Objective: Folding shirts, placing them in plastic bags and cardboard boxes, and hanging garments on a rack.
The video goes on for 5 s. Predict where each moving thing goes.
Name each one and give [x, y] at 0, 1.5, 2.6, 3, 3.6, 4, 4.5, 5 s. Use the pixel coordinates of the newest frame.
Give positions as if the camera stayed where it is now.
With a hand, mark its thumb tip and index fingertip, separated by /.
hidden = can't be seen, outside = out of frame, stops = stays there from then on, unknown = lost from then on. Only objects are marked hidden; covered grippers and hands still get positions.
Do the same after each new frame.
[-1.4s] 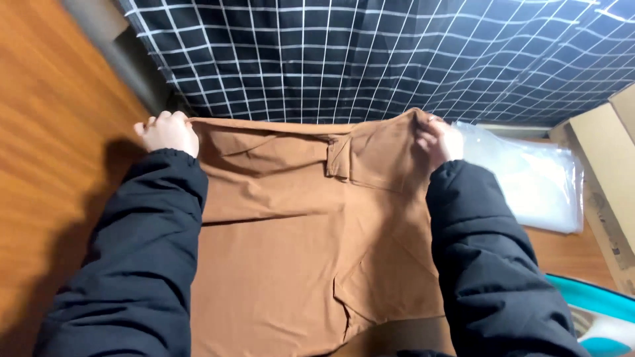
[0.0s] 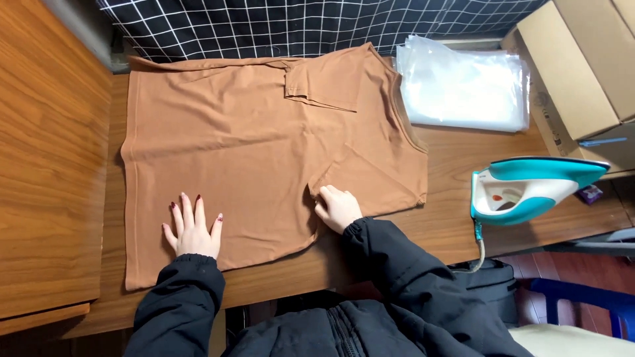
brown T-shirt: [273, 164] [279, 173] [275, 190] [272, 204] [278, 216] [278, 204] [280, 173] [252, 176]
left hand: [219, 217]/[200, 199] [196, 252]/[167, 234] [227, 212]/[204, 191] [220, 216]/[198, 195] [259, 200]/[246, 175] [280, 145]/[289, 135] [274, 104]/[260, 87] [187, 129]/[178, 110]
right hand: [319, 205]/[326, 201] [419, 256]/[432, 269] [360, 197]/[372, 174] [335, 212]/[347, 185] [348, 187]/[366, 177] [337, 138]/[344, 144] [304, 90]/[308, 76] [321, 90]/[327, 71]

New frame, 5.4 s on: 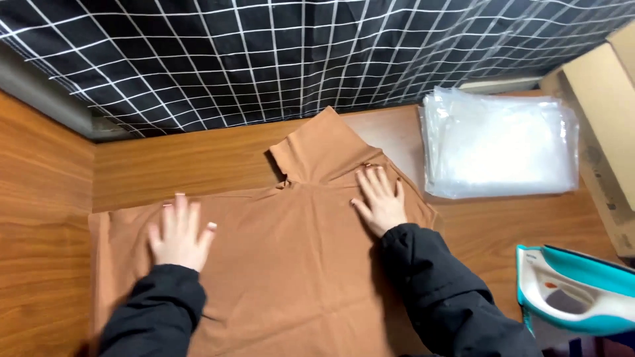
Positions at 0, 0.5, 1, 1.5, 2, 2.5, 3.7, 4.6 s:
brown T-shirt: [273, 273] [273, 273] [273, 273] [272, 294] [253, 293] [251, 297] outside outside
left hand: [213, 229]/[198, 206] [316, 255]/[299, 226] [313, 253]/[297, 225] [388, 291]/[368, 277] [386, 313]/[382, 317] outside outside outside
right hand: [351, 205]/[357, 178] [412, 291]/[425, 262] [436, 314]/[458, 291] [441, 338]/[452, 332] [425, 334]/[426, 331] [401, 249]/[401, 242] outside unknown

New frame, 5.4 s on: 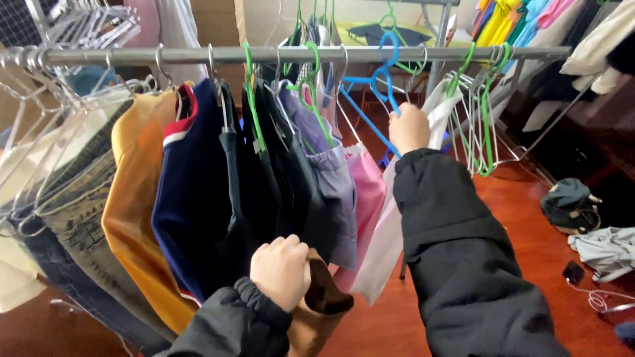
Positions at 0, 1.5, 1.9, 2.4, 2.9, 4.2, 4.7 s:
brown T-shirt: [319, 307] [293, 324] [293, 331] [289, 336] [289, 340] [270, 326] [279, 314]
blue plastic hanger: [377, 99] [454, 299] [406, 297] [339, 294] [349, 293] [250, 276] [245, 270]
left hand: [303, 259]/[300, 268] [286, 250]/[284, 261] [286, 258]/[283, 272] [303, 268]/[306, 276] [315, 285]/[308, 287] [231, 279]/[227, 287] [234, 273]/[227, 285]
right hand: [396, 113]/[397, 124] [511, 327]/[492, 323] [453, 316]/[440, 310] [364, 308]/[354, 306] [357, 302]/[353, 308] [371, 274]/[369, 284] [380, 262]/[382, 271]

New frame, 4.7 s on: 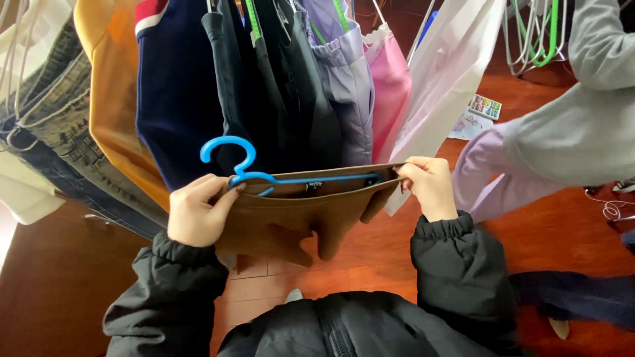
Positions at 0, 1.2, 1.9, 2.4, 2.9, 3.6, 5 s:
brown T-shirt: [293, 223] [325, 221] [316, 239] [317, 248] [302, 252] [409, 255] [427, 234]
blue plastic hanger: [253, 181] [308, 182] [294, 186] [294, 192] [309, 202] [497, 210] [484, 193]
lavender shorts on a green hanger: [344, 84] [344, 84] [344, 84] [344, 84] [344, 84] [344, 84] [316, 3]
left hand: [242, 185]/[236, 196] [289, 186]/[290, 191] [274, 179]/[273, 190] [275, 187]/[276, 192] [289, 204]/[288, 203] [304, 208]/[291, 213] [344, 44]/[330, 50]
right hand: [399, 172]/[401, 181] [408, 184]/[410, 156] [399, 213]/[392, 219] [392, 201]/[379, 199] [375, 202]/[378, 217] [541, 254]/[542, 247] [499, 260]/[486, 253]

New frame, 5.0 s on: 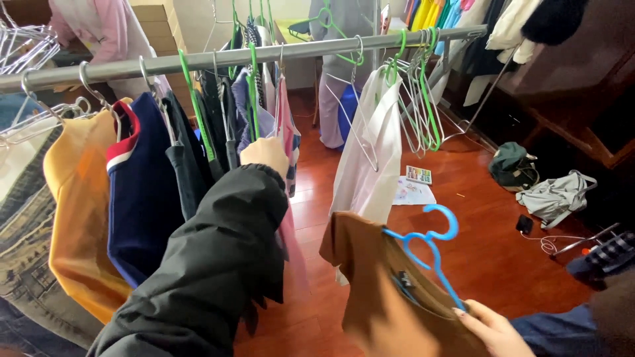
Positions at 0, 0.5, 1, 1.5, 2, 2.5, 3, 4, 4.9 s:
brown T-shirt: [392, 302] [337, 249] [291, 209] [284, 220] [323, 178] stops
blue plastic hanger: [425, 253] [342, 153] [288, 92] [277, 101] [284, 102] stops
lavender shorts on a green hanger: [260, 129] [236, 140] [223, 151] [217, 184] [217, 184] hidden hidden hidden hidden
left hand: [286, 153]/[277, 157] [226, 171]/[226, 175] [236, 171]/[228, 182] [164, 234]/[168, 242] outside outside outside outside outside
right hand: [456, 313]/[445, 310] [350, 206]/[342, 195] [284, 131]/[286, 131] [252, 158]/[268, 134] outside outside outside outside outside

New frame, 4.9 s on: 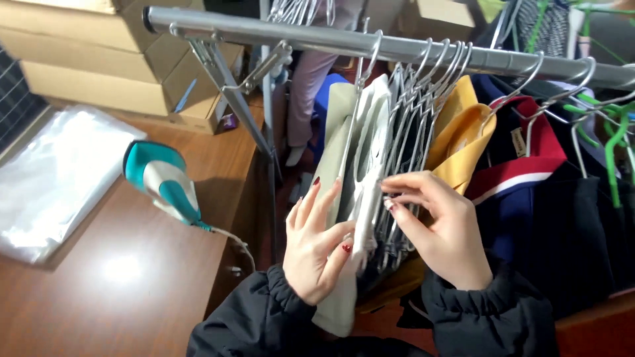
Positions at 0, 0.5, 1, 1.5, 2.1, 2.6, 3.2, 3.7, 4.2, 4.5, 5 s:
white T-shirt: [369, 169] [369, 169] [320, 210] [302, 197] [291, 205] [321, 268] outside outside outside outside outside
silver wire hanger: hidden [386, 108] [381, 110] [373, 111] [353, 128] [396, 220] outside outside outside outside outside
khaki trousers on a wire hanger: [332, 149] [332, 149] [331, 139] [288, 150] [289, 141] [290, 157] [288, 212] stops
left hand: [349, 240]/[355, 233] [332, 198]/[319, 172] [315, 177]/[311, 192] [263, 176]/[260, 198] [263, 175]/[255, 176] [279, 196]/[259, 164] outside outside outside outside outside
right hand: [391, 205]/[383, 186] [363, 176]/[379, 136] [368, 155]/[379, 127] [356, 139]/[375, 119] [355, 170]/[380, 135] [389, 269]/[405, 229] outside outside outside outside outside

